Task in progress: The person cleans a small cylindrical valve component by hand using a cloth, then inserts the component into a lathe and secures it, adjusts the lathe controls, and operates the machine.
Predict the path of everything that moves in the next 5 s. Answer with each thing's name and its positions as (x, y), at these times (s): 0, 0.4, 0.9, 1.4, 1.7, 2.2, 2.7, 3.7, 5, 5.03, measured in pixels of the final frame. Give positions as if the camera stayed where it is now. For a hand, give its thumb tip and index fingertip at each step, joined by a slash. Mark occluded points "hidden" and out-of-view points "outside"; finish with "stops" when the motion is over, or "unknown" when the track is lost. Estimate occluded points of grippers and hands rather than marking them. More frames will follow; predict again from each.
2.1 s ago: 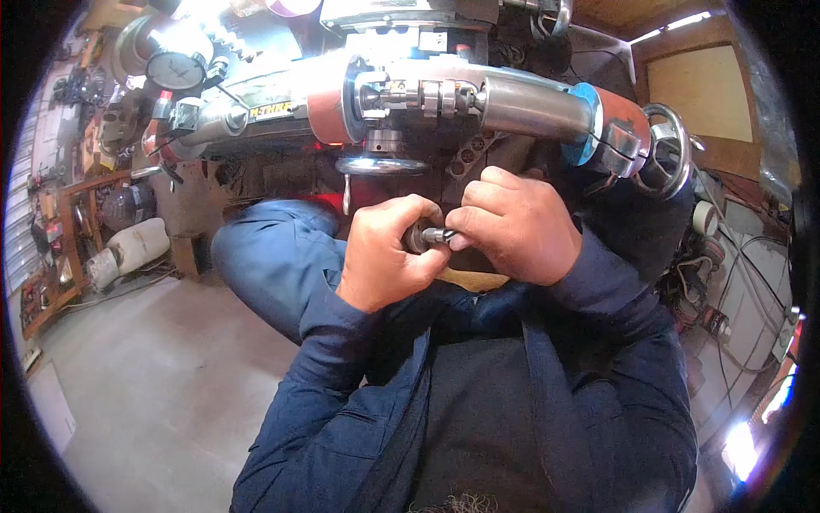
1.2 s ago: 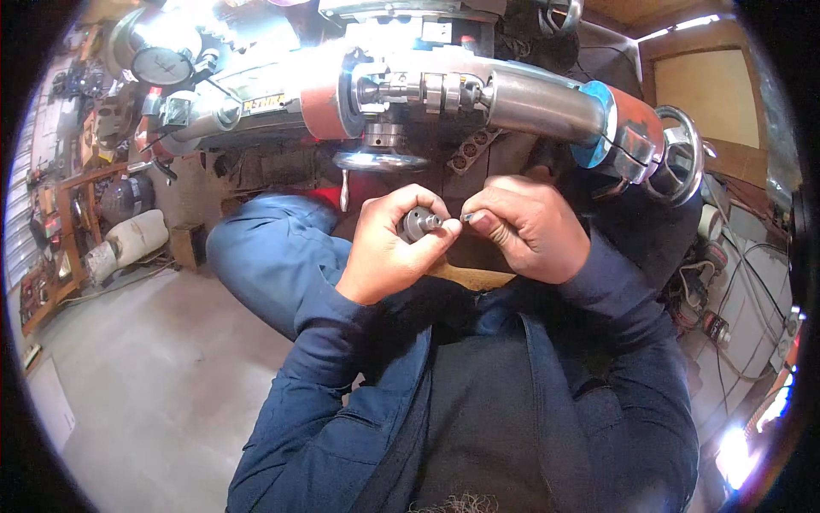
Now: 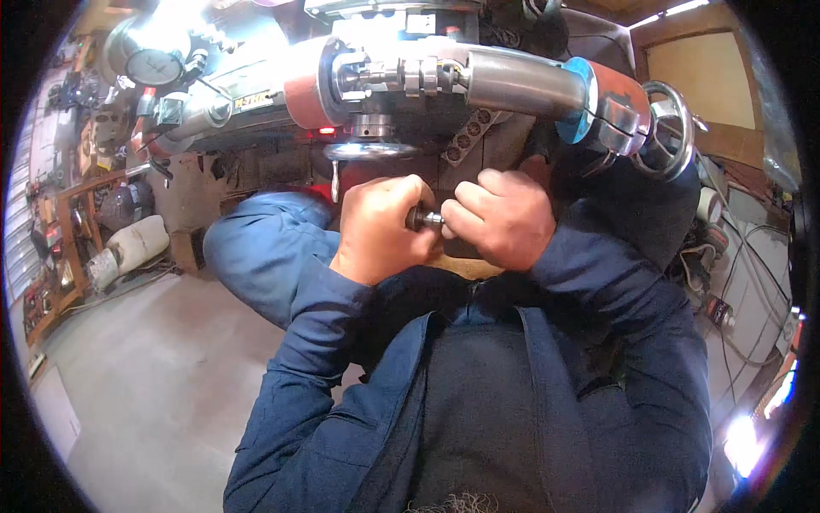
short steel camshaft: (420, 218) (405, 189) (422, 204) (433, 219) (426, 202) (430, 200) (437, 204) (435, 209) (427, 193) (428, 194)
thin metal scraper tool: hidden (488, 178) (460, 203) (454, 222) (456, 201) (457, 200) hidden hidden (477, 194) (473, 198)
left hand: (430, 219)/(425, 204) (440, 181)/(425, 174) (445, 190)/(430, 185) (443, 216)/(432, 199) (432, 189)/(428, 180) (439, 188)/(427, 175) (439, 199)/(436, 179) (440, 203)/(434, 170) (442, 180)/(418, 146) (442, 181)/(419, 146)
right hand: (457, 224)/(455, 213) (495, 169)/(483, 208) (468, 206)/(471, 200) (469, 222)/(471, 211) (450, 214)/(468, 238) (470, 208)/(468, 191) (457, 218)/(471, 213) (472, 216)/(472, 203) (484, 203)/(491, 189) (482, 205)/(488, 191)

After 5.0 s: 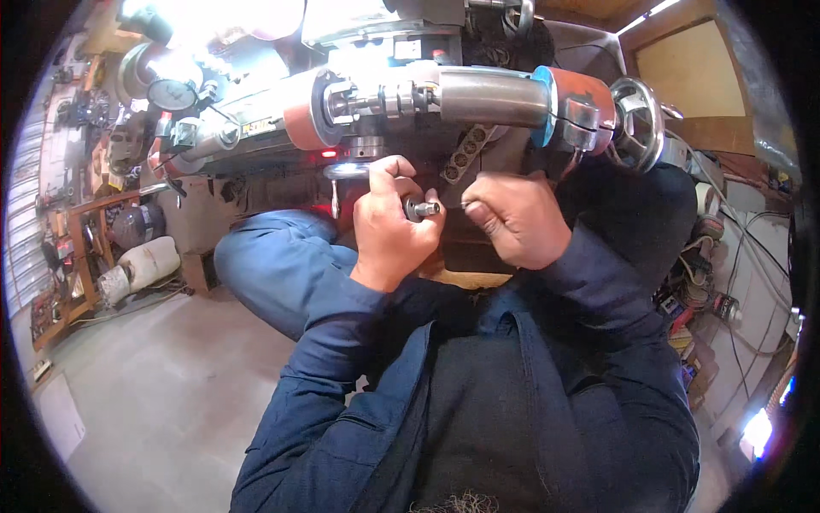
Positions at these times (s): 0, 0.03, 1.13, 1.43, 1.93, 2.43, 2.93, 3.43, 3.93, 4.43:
short steel camshaft: (419, 208) (420, 209) (412, 203) (405, 201) (389, 171) (243, 142) (280, 136) (306, 120) (306, 114) (308, 111)
thin metal scraper tool: (464, 205) (460, 209) (485, 225) (465, 253) (499, 278) hidden hidden hidden hidden hidden
left hand: (433, 195)/(407, 164) (433, 196)/(408, 165) (432, 187)/(400, 163) (433, 191)/(405, 160) (429, 213)/(418, 176) (213, 160)/(216, 128) (266, 149)/(254, 136) (283, 133)/(273, 125) (280, 128)/(277, 118) (279, 121)/(277, 113)
right hand: (470, 213)/(476, 200) (468, 215)/(474, 202) (467, 236)/(455, 187) (450, 256)/(438, 202) (506, 268)/(512, 256) (680, 203)/(681, 206) (691, 186)/(700, 187) (686, 177)/(697, 178) (692, 184)/(698, 186) (599, 206)/(618, 191)

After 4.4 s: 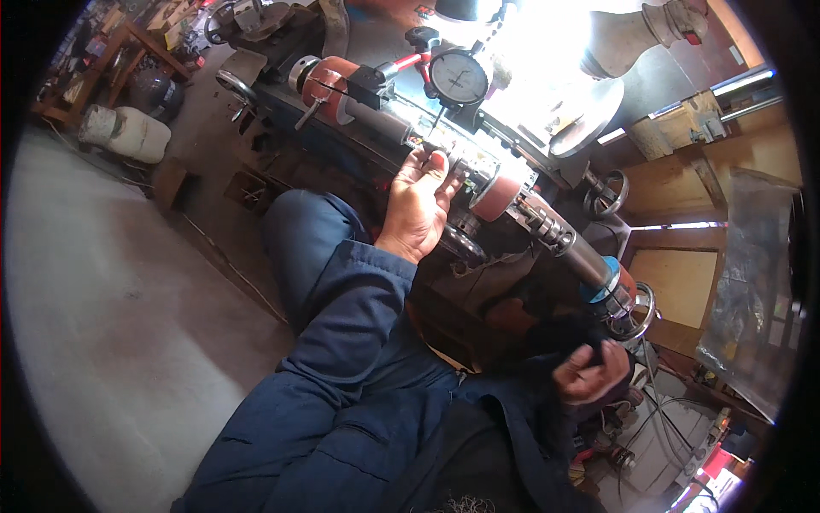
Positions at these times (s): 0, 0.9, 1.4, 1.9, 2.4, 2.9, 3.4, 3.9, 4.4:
short steel camshaft: (443, 160) (444, 158) (454, 161) (458, 159) (458, 160) (464, 162) (456, 164) stops
left hand: (437, 154)/(434, 145) (441, 156)/(446, 145) (235, 77)/(254, 69) (194, 105)/(226, 103) (200, 95)/(229, 92) (279, 52)/(322, 66) (318, 55)/(323, 49) (303, 56)/(307, 49) (349, 91)/(352, 86)
right hand: (592, 345)/(609, 341) (453, 172)/(467, 142) (448, 175)/(464, 141) (450, 176)/(466, 144) (453, 176)/(468, 142) (459, 179)/(474, 145) (682, 309)/(692, 300) (655, 320)/(650, 311) (657, 308)/(652, 299)

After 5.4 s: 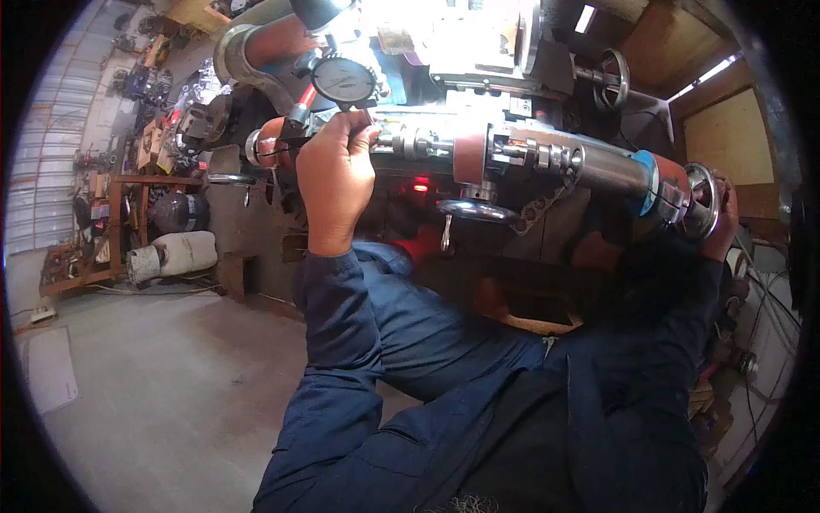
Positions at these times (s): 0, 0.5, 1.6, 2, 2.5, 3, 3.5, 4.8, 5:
left hand: (372, 127)/(366, 121) (232, 142)/(235, 142) (255, 120)/(270, 115) (253, 120)/(267, 116) (256, 121)/(273, 117) (261, 119)/(277, 117) (259, 117)/(286, 119) (252, 134)/(267, 125) (241, 134)/(264, 123)
right hand: (719, 185)/(714, 172) (714, 183)/(704, 173) (713, 171)/(702, 165) (698, 198)/(690, 198) (727, 215)/(715, 210) (730, 183)/(717, 182) (717, 164)/(724, 144) (432, 160)/(432, 123) (428, 161)/(428, 122)

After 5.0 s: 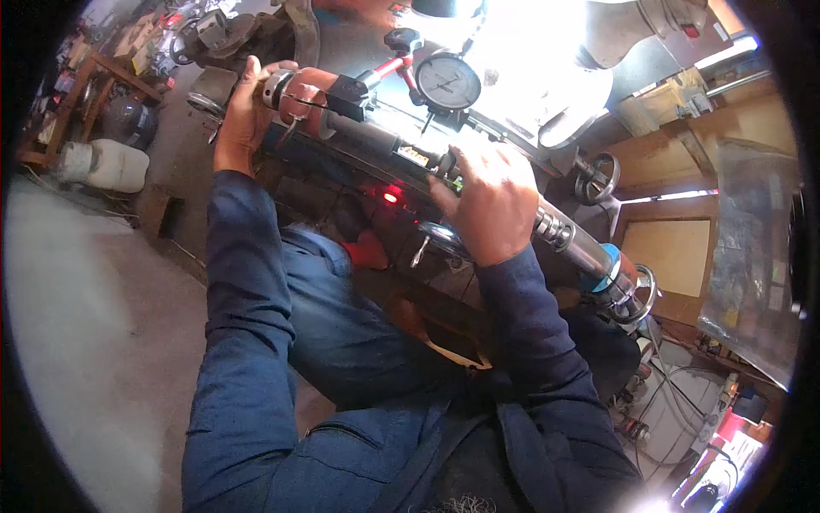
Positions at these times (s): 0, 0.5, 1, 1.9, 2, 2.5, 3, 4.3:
short steel camshaft: (450, 165) (455, 169) (444, 160) (529, 316) (535, 312) (528, 297) (518, 296) (516, 317)
thin metal scraper tool: hidden hidden hidden hidden hidden hidden (650, 354) (527, 324)
round steel tailstock knob: (275, 88) (287, 87) hidden hidden hidden (332, 95) (332, 95) hidden
left hand: (265, 64)/(293, 66) (253, 77)/(277, 61) (243, 112)/(242, 84) (536, 329)/(533, 319) (546, 322)/(540, 312) (540, 303)/(536, 295) (524, 295)/(525, 286) (512, 314)/(520, 303)
right hand: (442, 183)/(461, 150) (446, 185)/(461, 154) (438, 200)/(469, 155) (614, 348)/(612, 352) (614, 353)/(611, 356) (614, 356)/(614, 361) (660, 351)/(652, 344) (539, 330)/(544, 320)

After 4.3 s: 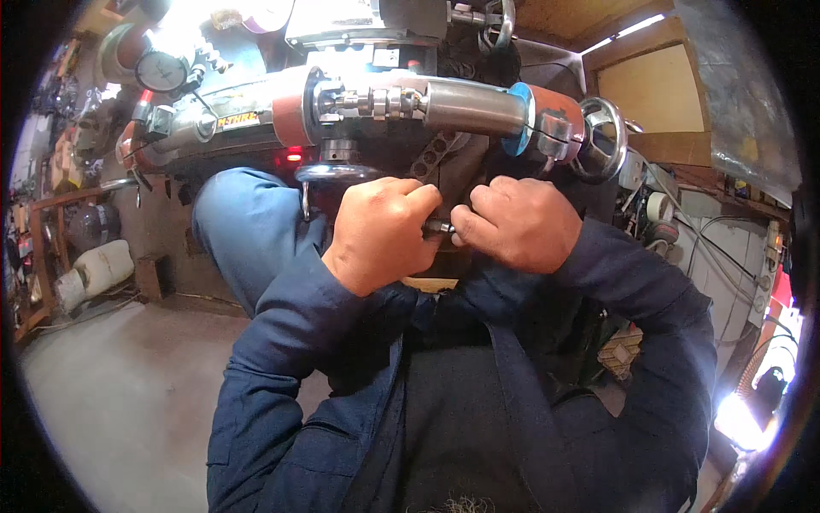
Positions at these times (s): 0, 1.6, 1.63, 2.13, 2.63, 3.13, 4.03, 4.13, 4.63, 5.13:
short steel camshaft: (432, 227) (427, 221) (425, 220) (416, 205) (425, 212) (414, 203) (430, 216) (428, 213) (425, 203) (417, 205)
thin metal scraper tool: (454, 230) hidden hidden (456, 217) (446, 214) (463, 212) (453, 217) (454, 217) (458, 218) (463, 219)
left hand: (429, 225)/(428, 209) (424, 219)/(421, 202) (424, 218)/(420, 201) (429, 207)/(418, 191) (423, 211)/(417, 197) (428, 208)/(417, 193) (427, 216)/(421, 201) (426, 208)/(421, 191) (425, 201)/(417, 188) (423, 201)/(414, 186)
right hand: (475, 232)/(474, 218) (445, 243)/(465, 236) (443, 239)/(460, 237) (465, 225)/(467, 210) (449, 222)/(455, 209) (468, 215)/(468, 210) (458, 229)/(460, 217) (449, 236)/(453, 228) (442, 219)/(450, 213) (444, 208)/(444, 233)

